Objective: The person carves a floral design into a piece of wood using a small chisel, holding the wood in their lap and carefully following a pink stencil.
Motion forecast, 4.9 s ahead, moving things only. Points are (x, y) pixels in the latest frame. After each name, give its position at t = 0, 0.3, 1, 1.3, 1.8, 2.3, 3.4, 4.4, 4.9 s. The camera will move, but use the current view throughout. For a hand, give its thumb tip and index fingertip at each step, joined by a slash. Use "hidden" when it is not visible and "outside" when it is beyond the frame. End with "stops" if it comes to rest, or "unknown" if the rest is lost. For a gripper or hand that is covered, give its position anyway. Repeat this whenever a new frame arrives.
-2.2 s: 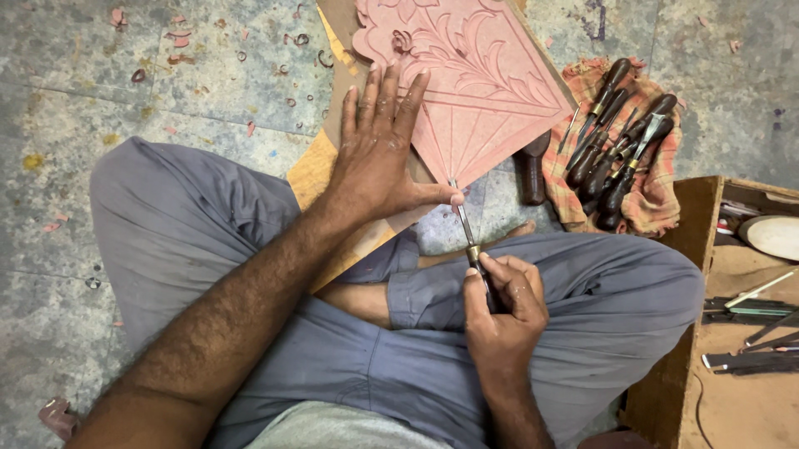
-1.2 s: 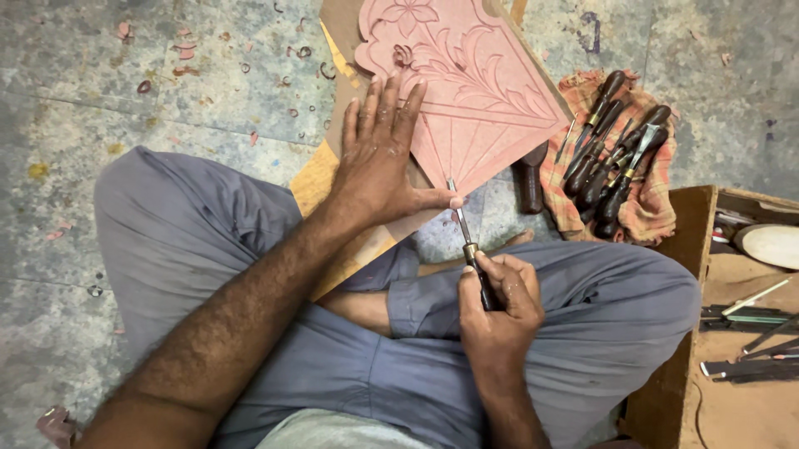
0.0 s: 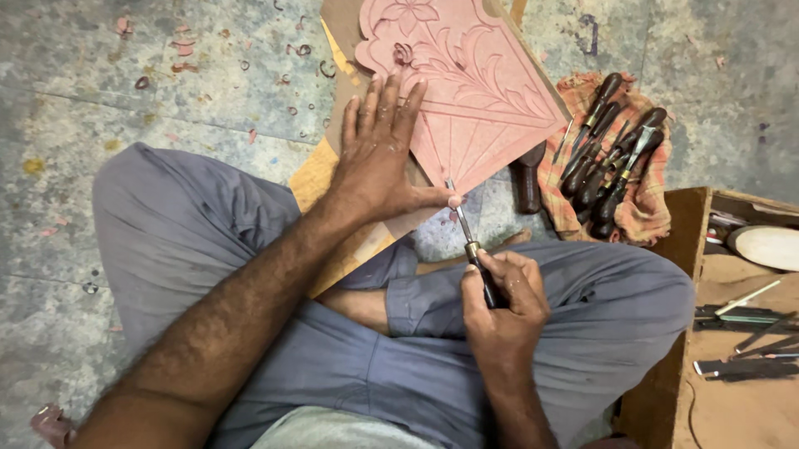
small chisel with dark handle: (471, 246) (468, 234) (457, 184) (491, 222) (473, 244) (460, 212) (468, 216) (460, 189) (466, 191)
pink carved floral wood panel: (462, 90) (464, 87) (468, 90) (475, 81) (462, 85) (471, 88) (471, 80) (471, 70) (476, 68)
left hand: (458, 209)/(418, 82) (455, 196)/(418, 76) (444, 173)/(412, 64) (412, 95)/(402, 36) (460, 208)/(425, 68) (448, 173)/(421, 66) (457, 181)/(424, 50) (450, 155)/(418, 43) (453, 150)/(415, 32)
right hand: (472, 271)/(481, 254) (468, 260)/(477, 244) (463, 209)/(472, 194) (493, 247)/(505, 233) (477, 270)/(486, 254) (465, 240)/(474, 221) (471, 241)/(478, 227) (463, 210)/(471, 197) (470, 211)/(478, 194)

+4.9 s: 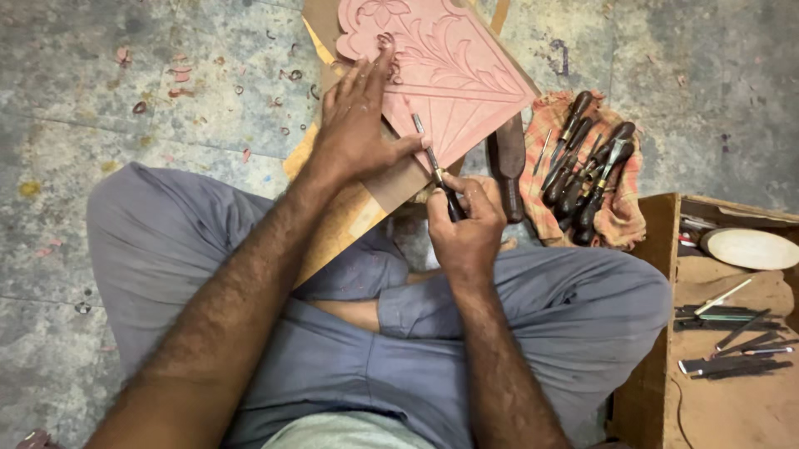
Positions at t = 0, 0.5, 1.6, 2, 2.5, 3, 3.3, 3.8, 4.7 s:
small chisel with dark handle: (437, 173) (432, 149) (443, 188) (435, 169) (432, 165) (430, 156) (429, 147) (440, 179) (437, 175)
left hand: (424, 144)/(386, 41) (419, 132)/(385, 39) (432, 162)/(391, 32) (429, 144)/(391, 33) (430, 140)/(389, 31) (423, 125)/(386, 24) (423, 120)/(386, 20) (407, 100)/(376, 15) (425, 147)/(389, 30)
right hand: (441, 192)/(447, 175) (436, 169)/(444, 154) (450, 211)/(454, 197) (441, 194)/(446, 178) (438, 188)/(443, 171) (435, 178)/(442, 163) (436, 163)/(442, 148) (446, 198)/(451, 184) (443, 198)/(447, 180)

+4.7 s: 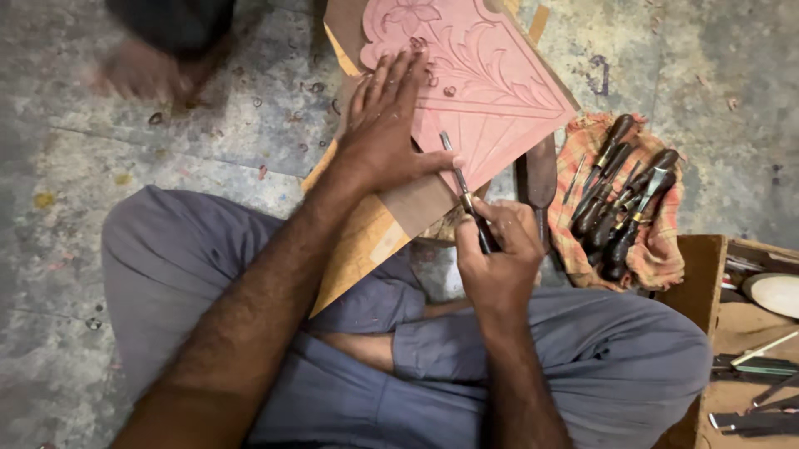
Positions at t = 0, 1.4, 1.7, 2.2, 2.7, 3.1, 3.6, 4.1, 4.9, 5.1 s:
small chisel with dark handle: (466, 196) (473, 222) (472, 219) (463, 206) (461, 174) (476, 218) (469, 232) (464, 213) (465, 216) (461, 202)
left hand: (453, 166)/(421, 49) (451, 186)/(418, 57) (449, 183)/(417, 55) (448, 171)/(418, 58) (446, 160)/(414, 49) (419, 104)/(415, 47) (460, 197)/(423, 56) (453, 180)/(418, 54) (453, 182)/(419, 59) (454, 172)/(421, 55)
right hand: (471, 219)/(476, 201) (487, 245)/(487, 226) (485, 240)/(486, 222) (477, 230)/(478, 212) (472, 197)/(475, 180) (482, 245)/(490, 228) (473, 262)/(479, 241) (471, 243)/(475, 223) (473, 240)/(477, 222) (469, 230)/(472, 213)

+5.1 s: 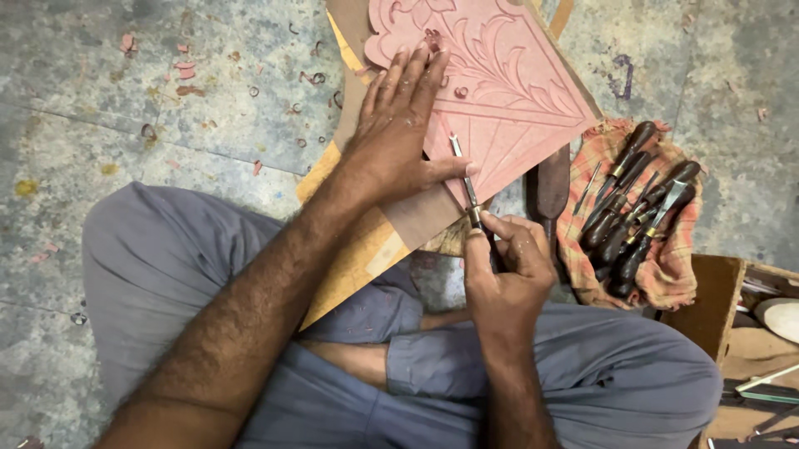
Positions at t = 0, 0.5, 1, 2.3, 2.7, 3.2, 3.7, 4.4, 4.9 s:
small chisel with dark handle: (473, 206) (470, 207) (465, 183) (464, 181) (488, 216) (476, 212) (471, 198) (467, 190) (495, 184)
left hand: (467, 173)/(438, 47) (461, 175)/(433, 46) (463, 155)/(436, 45) (464, 160)/(433, 45) (435, 91)/(427, 24) (465, 187)/(438, 42) (459, 169)/(431, 41) (458, 165)/(432, 47) (453, 155)/(420, 33)
right hand: (480, 235)/(485, 217) (477, 232)/(481, 212) (471, 210)/(476, 192) (470, 206)/(475, 188) (494, 243)/(501, 224) (481, 241)/(489, 221) (474, 226)/(481, 205) (473, 213)/(477, 197) (502, 208)/(508, 188)

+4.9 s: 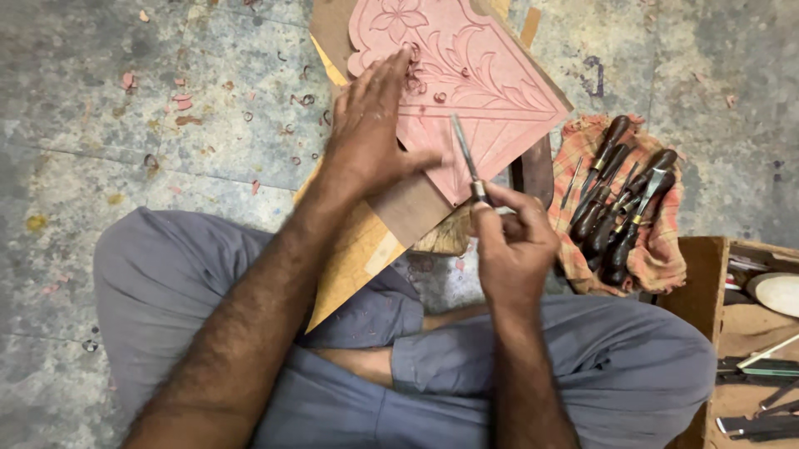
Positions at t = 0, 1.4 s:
small chisel with dark handle: (476, 183) (461, 200)
right hand: (484, 206)/(489, 187) (474, 223)/(477, 203)

